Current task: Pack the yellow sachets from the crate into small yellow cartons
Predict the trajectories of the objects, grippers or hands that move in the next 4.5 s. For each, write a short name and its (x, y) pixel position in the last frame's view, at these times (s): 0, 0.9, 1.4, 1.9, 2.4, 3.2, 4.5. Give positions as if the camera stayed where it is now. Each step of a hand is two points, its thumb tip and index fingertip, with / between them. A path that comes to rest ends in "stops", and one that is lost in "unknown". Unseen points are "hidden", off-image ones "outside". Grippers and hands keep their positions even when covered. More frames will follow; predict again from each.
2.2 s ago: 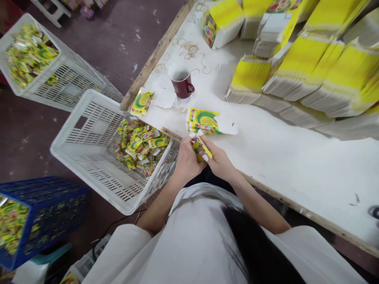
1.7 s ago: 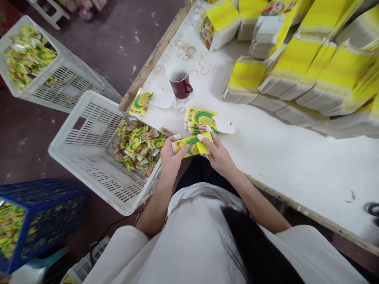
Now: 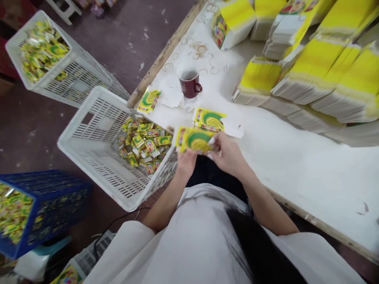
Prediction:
small yellow carton: (197, 140) (201, 154) (209, 156) (203, 148) (200, 146) hidden hidden
small yellow carton: (213, 121) (213, 121) (213, 121) (213, 121) (213, 121) (213, 121) (196, 145)
left hand: (190, 147)/(195, 140) (194, 181)/(196, 140) (212, 165)/(209, 144) (209, 156)/(191, 135) (196, 144)/(183, 135) (163, 144)/(155, 140) (172, 145)/(185, 137)
right hand: (208, 152)/(213, 144) (218, 150)/(212, 156) (209, 147)/(206, 136) (215, 150)/(206, 134) (213, 150)/(207, 146) (214, 129)/(221, 123) (215, 146)/(210, 147)

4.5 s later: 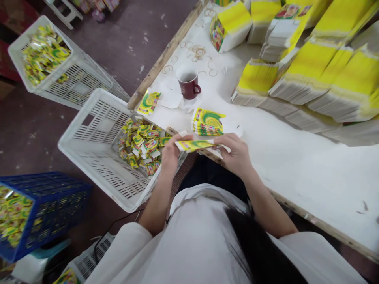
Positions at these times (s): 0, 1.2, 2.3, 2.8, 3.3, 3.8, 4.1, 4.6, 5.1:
small yellow carton: (195, 144) (208, 149) (194, 138) hidden hidden hidden hidden hidden hidden
small yellow carton: (211, 121) (211, 121) (211, 121) (211, 121) (208, 119) (208, 119) (209, 119) (183, 140) (197, 133)
left hand: (172, 145)/(185, 137) (207, 159)/(206, 138) (188, 134)/(180, 126) unknown
right hand: (215, 145)/(210, 147) (205, 146)/(201, 131) (209, 147)/(200, 139) (207, 141)/(209, 120) (220, 134)/(218, 126) (220, 131)/(219, 124) (222, 132)/(219, 123) (199, 154)/(202, 148) (198, 143)/(203, 136)

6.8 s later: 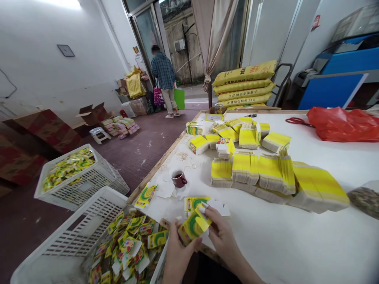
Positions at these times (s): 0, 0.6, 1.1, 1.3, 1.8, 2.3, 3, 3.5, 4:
small yellow carton: (194, 226) (190, 232) (189, 230) (194, 231) (195, 235) (129, 254) hidden hidden hidden
small yellow carton: (200, 204) (200, 204) (200, 204) (200, 204) (200, 204) (200, 204) (200, 205) (197, 203) (173, 236)
right hand: (208, 230)/(198, 213) (210, 237)/(198, 232) (204, 237)/(194, 228) (204, 236)/(197, 214) (201, 219)/(200, 217) (211, 217)/(207, 210) (214, 216)/(211, 210) (210, 219)/(208, 213) (187, 266)/(189, 244)

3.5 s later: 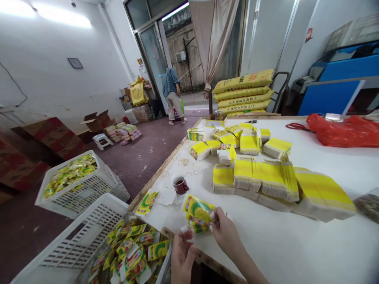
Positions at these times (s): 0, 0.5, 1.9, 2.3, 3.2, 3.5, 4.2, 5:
small yellow carton: (200, 210) (175, 243) (201, 249) (197, 241) (192, 240) (189, 243) (190, 243) (130, 258)
left hand: (190, 243)/(187, 230) (164, 242)/(177, 234) (208, 259)/(196, 234) unknown
right hand: (213, 227)/(211, 221) (189, 278)/(191, 254) (202, 232)/(192, 225) (208, 244)/(194, 229) (209, 249)/(199, 240) (210, 250)/(199, 245) (202, 251)/(197, 229) (211, 223)/(207, 214)

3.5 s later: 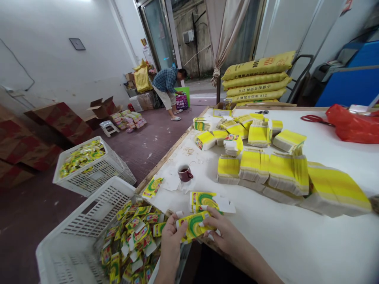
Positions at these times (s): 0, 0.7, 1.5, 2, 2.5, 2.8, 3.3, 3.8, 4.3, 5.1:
small yellow carton: (194, 226) (196, 226) (137, 234) hidden hidden hidden hidden hidden hidden hidden
small yellow carton: (206, 200) (206, 200) (206, 200) (207, 201) (204, 201) (204, 203) (205, 202) (183, 222) (196, 225) (197, 227)
left hand: (189, 220)/(183, 213) (189, 222)/(186, 217) (133, 234)/(126, 237) (173, 220)/(168, 215) (202, 229)/(206, 215) (201, 229)/(205, 216) (196, 224)/(190, 214) (175, 220)/(187, 214) (185, 217)/(188, 209) (200, 244)/(186, 208)
right hand: (211, 233)/(201, 228) (204, 233)/(200, 214) (213, 209)/(210, 201) (216, 211)/(215, 206) (218, 211)/(215, 204) (217, 212)/(214, 204) (218, 210)/(216, 205) (198, 243)/(201, 238) (196, 232)/(195, 221) (205, 228)/(198, 233)

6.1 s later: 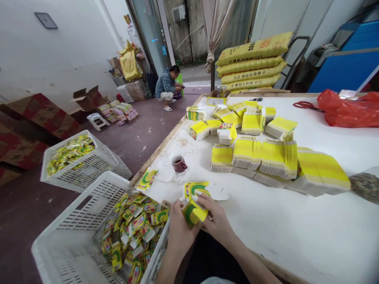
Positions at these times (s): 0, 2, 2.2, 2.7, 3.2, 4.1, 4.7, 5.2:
small yellow carton: (195, 211) (138, 226) hidden hidden hidden hidden hidden hidden
small yellow carton: (199, 189) (199, 190) (198, 192) (178, 213) (187, 211) (189, 216) (198, 227) (191, 218)
left hand: (196, 220)/(184, 202) (147, 223)/(139, 222) (171, 214)/(166, 208) (171, 208)/(181, 198) unknown
right hand: (203, 214)/(192, 200) (212, 201)/(208, 193) (213, 201)/(209, 194) (194, 229)/(197, 221) (190, 227)/(197, 215) (201, 213)/(201, 191) (197, 223)/(187, 206) (199, 227)/(187, 212)

